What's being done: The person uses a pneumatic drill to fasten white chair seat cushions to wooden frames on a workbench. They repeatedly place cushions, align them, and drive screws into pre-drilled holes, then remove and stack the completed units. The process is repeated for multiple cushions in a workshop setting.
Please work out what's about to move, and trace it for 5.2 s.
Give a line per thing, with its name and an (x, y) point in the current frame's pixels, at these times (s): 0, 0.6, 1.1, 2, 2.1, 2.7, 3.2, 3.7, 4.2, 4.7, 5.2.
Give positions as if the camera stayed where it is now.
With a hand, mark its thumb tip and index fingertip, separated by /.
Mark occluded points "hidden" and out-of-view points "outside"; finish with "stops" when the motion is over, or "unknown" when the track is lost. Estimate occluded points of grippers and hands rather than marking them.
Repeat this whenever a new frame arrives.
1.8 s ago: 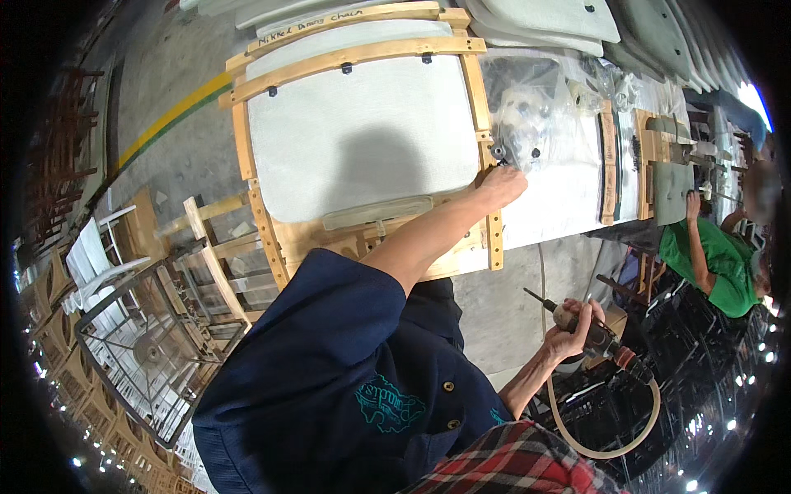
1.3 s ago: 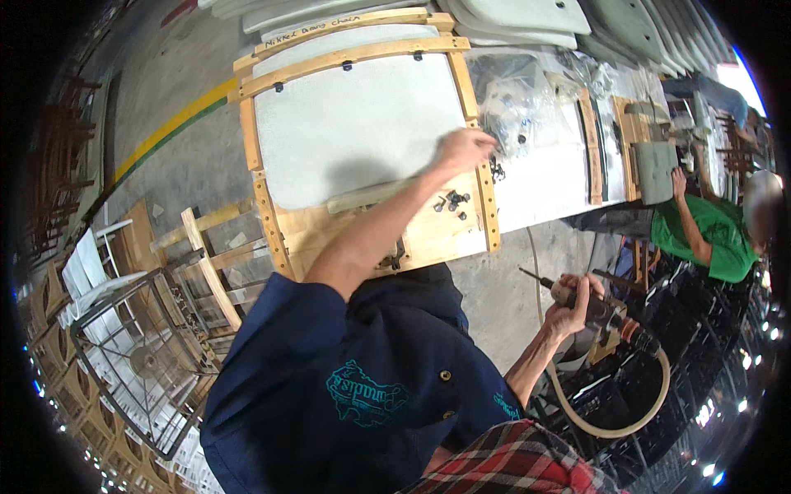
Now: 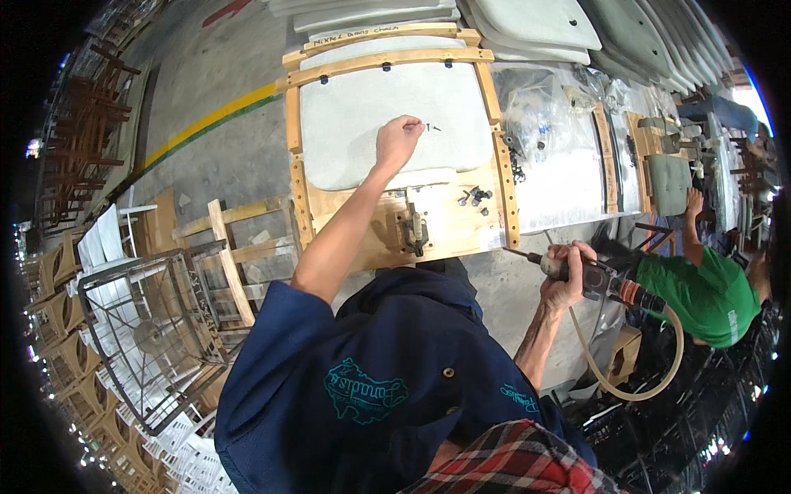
pneumatic drill with hose: (596, 277) (585, 247) (579, 248) (479, 40) (471, 31) (436, 25) (419, 15) (439, 20) (456, 29) (455, 35) (465, 33)
small black screw: (417, 126) (445, 160) (451, 153) (391, 72) (389, 67) (378, 64) (381, 66) (381, 66) hidden hidden hidden
left hand: (424, 127)/(418, 124) (430, 158)/(439, 162) (437, 152)/(448, 155) (391, 79)/(380, 60) (392, 75)/(381, 55) (386, 72)/(381, 57) stops
right hand: (573, 251)/(578, 243) (562, 208)/(564, 187) (559, 210)/(563, 186) (442, 30)/(443, 25) (433, 23)/(434, 20) (401, 21)/(404, 20) (387, 25)/(387, 23) (404, 24)/(404, 18) (428, 22)/(428, 15) (425, 26)/(426, 20) (434, 30)/(432, 24)

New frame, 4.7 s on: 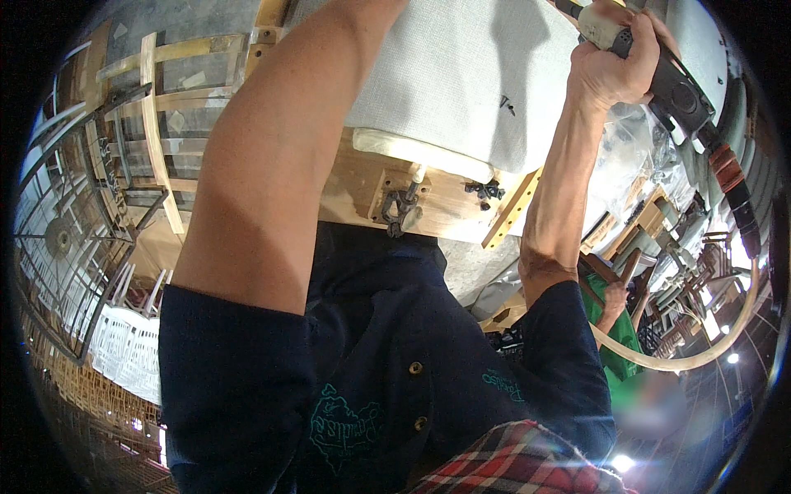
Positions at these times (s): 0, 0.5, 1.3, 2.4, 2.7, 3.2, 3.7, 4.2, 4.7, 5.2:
pneumatic drill with hose: (667, 84) (666, 78) (653, 22) (651, 2) outside outside outside (667, 216) (613, 278) (619, 304)
small black screw: (506, 103) (506, 103) (506, 103) (506, 103) (506, 103) (506, 103) (506, 103) (506, 103) (518, 109) (530, 117)
left hand: outside outside outside outside outside outside outside outside (490, 97)/(490, 86) (533, 105)/(528, 102)
right hand: (649, 27)/(652, 17) (636, 23)/(640, 15) outside outside outside outside outside (653, 153)/(665, 138) (611, 236)/(626, 232) (627, 264)/(644, 254)

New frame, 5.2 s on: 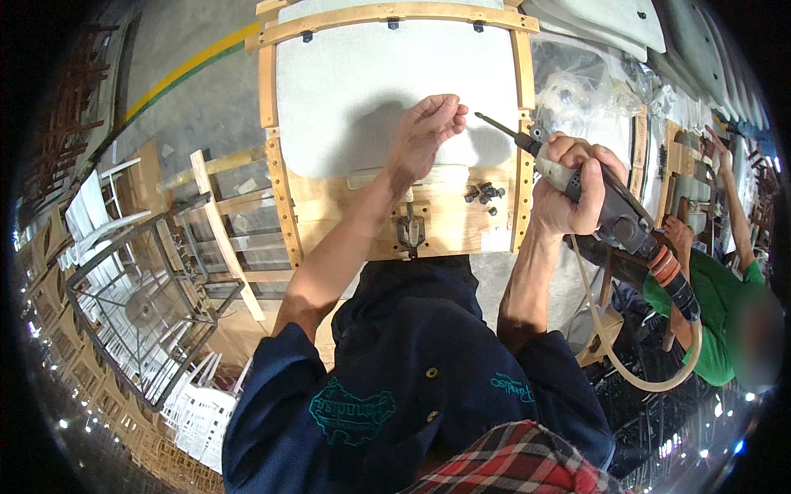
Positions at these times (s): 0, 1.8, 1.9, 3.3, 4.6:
pneumatic drill with hose: (613, 212) (576, 31) (577, 32) (582, 51) outside
small black screw: (462, 109) (477, 27) stops
left hand: (452, 98)/(461, 100) (474, 30)/(472, 9) stops
right hand: (590, 165)/(602, 146) (532, 5)/(540, 2) (532, 4)/(540, 1) (536, 23)/(542, 12) outside

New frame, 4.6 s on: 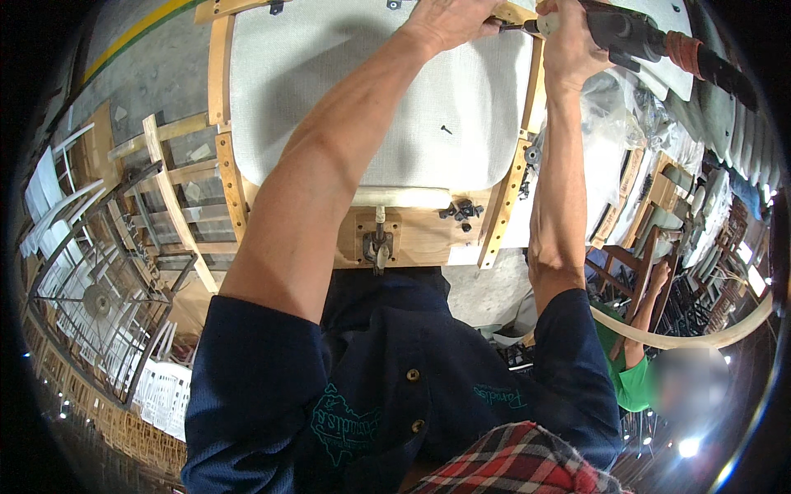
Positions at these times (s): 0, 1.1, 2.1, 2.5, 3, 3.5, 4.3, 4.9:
pneumatic drill with hose: (618, 31) (608, 33) (597, 333) (580, 358) (565, 329) (514, 53) outside (555, 108)
small black screw: (446, 130) (446, 130) (447, 126) (425, 157) (399, 127) (263, 61) (249, 41) (302, 25)
left hand: (495, 27)/(498, 4) (493, 27)/(496, 0) (440, 129)/(445, 122) (403, 142)/(416, 134) (372, 123)/(390, 101) (288, 22)/outside (276, 3)/outside (288, 28)/(308, 21)
right hand: (568, 0)/outside (571, 6)/(577, 5) (590, 293)/(611, 274) (570, 323)/(595, 302) (554, 281)/(581, 254) outside outside (476, 16)/outside

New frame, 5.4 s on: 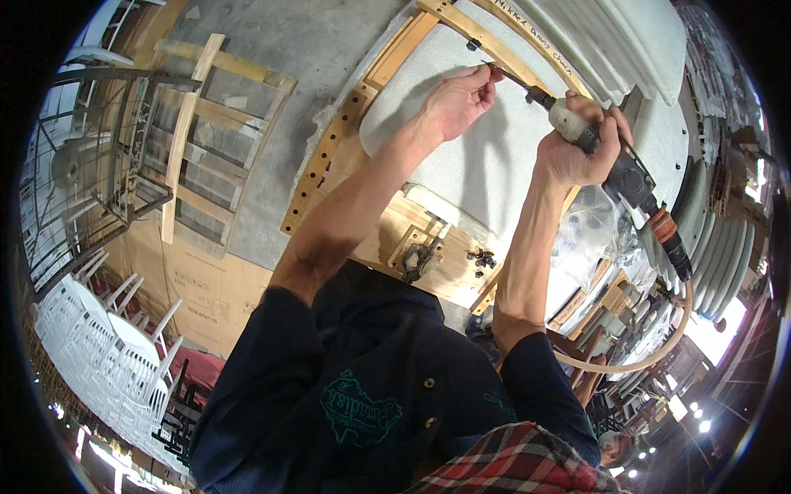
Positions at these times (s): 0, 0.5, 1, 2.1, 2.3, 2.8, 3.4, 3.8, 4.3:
pneumatic drill with hose: (620, 169) (591, 95) (580, 72) (600, 91) (600, 91) (593, 86) (567, 48) (566, 35) (561, 34)
small black screw: (494, 67) (477, 50) stops
left hand: (482, 67)/(494, 70) (465, 48)/(473, 21) (463, 45)/(472, 21) (470, 44)/(479, 23) (471, 44)/(480, 23) (470, 44)/(481, 23) (470, 41)/(475, 31) stops
right hand: (609, 123)/(610, 106) (561, 54)/(567, 46) (542, 37)/(549, 31) (569, 54)/(573, 41) (562, 52)/(569, 40) (546, 51)/(553, 44) (521, 21)/(531, 14) (522, 14)/(529, 8) (517, 13)/(516, 14)

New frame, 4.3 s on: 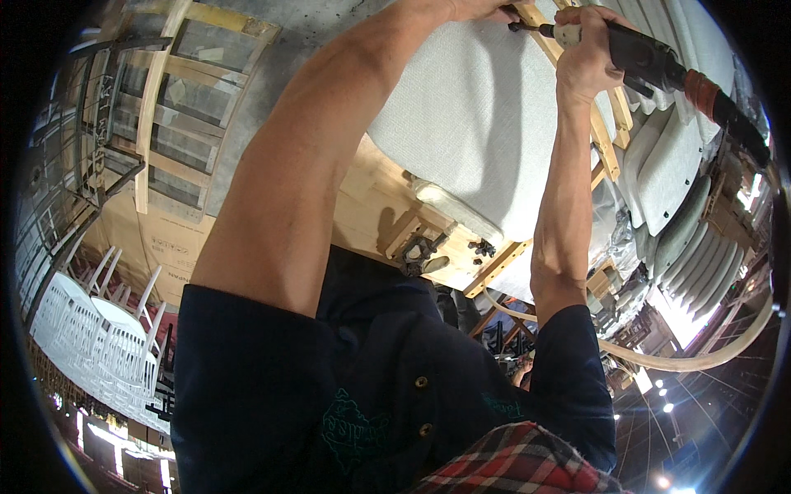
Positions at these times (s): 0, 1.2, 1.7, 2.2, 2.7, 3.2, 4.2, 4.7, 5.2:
pneumatic drill with hose: (638, 56) (631, 52) (614, 303) (545, 359) (555, 344) (569, 320) (577, 273) (580, 279) (580, 279)
left hand: (509, 10)/outside (503, 9)/outside (498, 7)/outside (489, 33)/(485, 0) (486, 23)/outside (485, 27)/outside (294, 195)/(292, 179) (248, 227)/(253, 227) (244, 196)/(245, 193)
right hand: (593, 12)/(589, 10) (591, 9)/(587, 6) (600, 247)/(614, 244) (550, 324)/(555, 322) (560, 310)/(564, 307) (573, 284)/(576, 280) (564, 244)/(573, 243) (476, 218)/(467, 203) (414, 242)/(405, 254)

